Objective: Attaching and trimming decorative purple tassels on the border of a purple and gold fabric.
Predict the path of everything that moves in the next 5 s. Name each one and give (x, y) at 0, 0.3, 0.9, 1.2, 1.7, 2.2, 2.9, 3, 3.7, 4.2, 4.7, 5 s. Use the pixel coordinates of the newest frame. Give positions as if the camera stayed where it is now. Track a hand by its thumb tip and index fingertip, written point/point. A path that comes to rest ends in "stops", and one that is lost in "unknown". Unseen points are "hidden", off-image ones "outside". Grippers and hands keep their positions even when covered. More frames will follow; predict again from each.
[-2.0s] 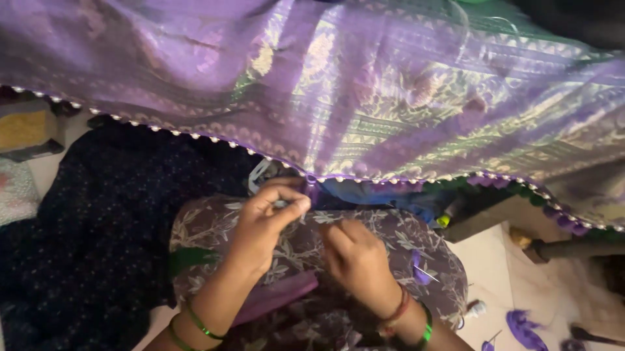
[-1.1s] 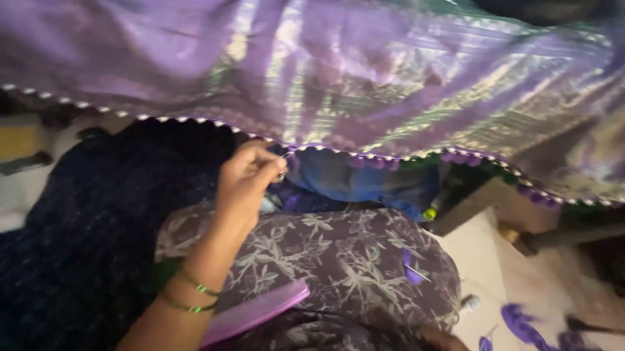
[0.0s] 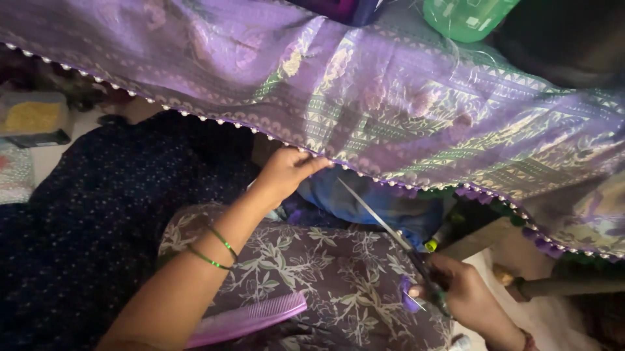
purple and gold fabric: (327, 93) (321, 93) (319, 93) (319, 91) (320, 94) (320, 94) (327, 100) (328, 101) (349, 117) (342, 119) stops
black-handled scissors: (402, 244) (391, 227) (335, 191) (334, 193) (381, 284) (364, 328) stops
small purple thread tuft: hidden hidden hidden hidden hidden (307, 199) (347, 234) (352, 238) (349, 260) stops
left hand: (325, 162)/(329, 162) (318, 174)/(323, 176) (308, 182)/(310, 178) (305, 182)/(309, 181) (287, 193)/(292, 193) (302, 199)/(308, 200) (298, 176)/(293, 163) (307, 169)/(309, 169) (276, 147)/(286, 147) (243, 176)/(259, 174) (324, 254)/(327, 257) (337, 292)/(334, 293)
right hand: (412, 293)/(418, 278) (396, 273)/(416, 249) (356, 235)/(381, 211) (356, 236)/(381, 219) (408, 308)/(390, 293) (345, 258)/(347, 236) (346, 245)/(345, 242) (353, 260)/(351, 251) (616, 248)/(602, 224) (456, 293)/(451, 290) (400, 300)/(407, 282) (404, 276)/(406, 271)

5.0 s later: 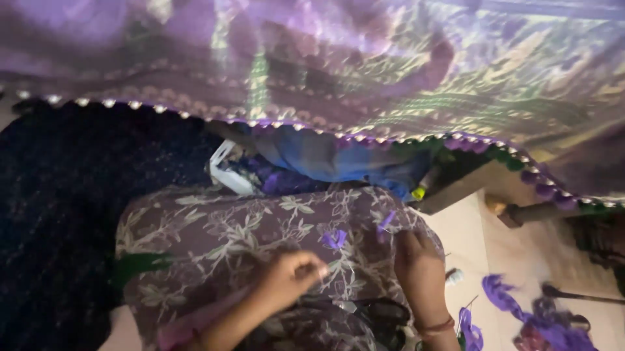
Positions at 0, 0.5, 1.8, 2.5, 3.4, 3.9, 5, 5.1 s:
purple and gold fabric: (298, 60) (298, 60) (298, 60) (269, 44) (260, 62) (254, 58) (248, 47) (247, 45)
purple thread tassel with needle: (386, 224) (336, 235) (345, 251) (305, 194) (294, 180) (285, 171) (243, 148) (245, 145)
left hand: (326, 273)/(323, 272) (328, 248)/(327, 238) (335, 260)/(332, 249) (256, 139)/(257, 140) (264, 164)/(261, 153) (259, 155)/(269, 162) (259, 147)/(277, 155) (264, 152)/(276, 153)
right hand: (397, 244)/(398, 237) (341, 250)/(341, 245) (362, 228)/(360, 227) (305, 169)/(301, 165) (299, 166)/(293, 164) (279, 159)/(276, 159) (299, 135)/(308, 131) (300, 137)/(308, 133)

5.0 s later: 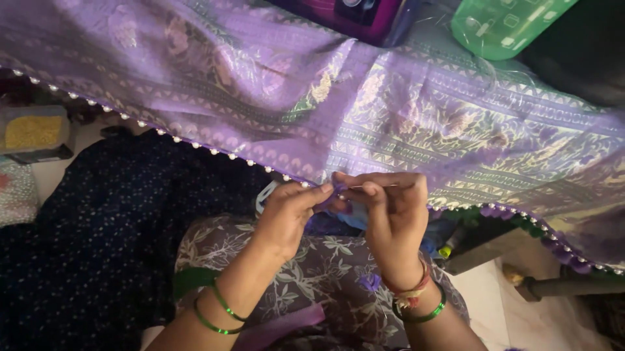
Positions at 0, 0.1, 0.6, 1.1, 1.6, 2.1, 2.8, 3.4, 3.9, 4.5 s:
purple and gold fabric: (337, 112) (336, 111) (332, 116) (370, 130) (370, 130) (370, 130) (370, 130) (370, 130) (370, 130) (362, 119)
purple thread tassel with needle: (338, 189) (340, 187) (336, 194) (338, 177) stops
small purple thread tuft: (369, 283) (369, 283) (369, 283) (369, 283) (369, 283) (361, 283) (368, 289) (375, 294) (370, 304) hidden
left hand: (326, 188)/(337, 197) (329, 192)/(337, 195) (322, 196)/(324, 195) (316, 203)/(310, 177) (328, 237)/(332, 233) (351, 289)/(351, 283) (367, 296)/(369, 292) (366, 293)/(371, 287) (355, 296)/(359, 291) (312, 174)/(308, 155)
right hand: (372, 184)/(380, 183) (370, 186)/(378, 184) (544, 110)/(544, 119) unknown

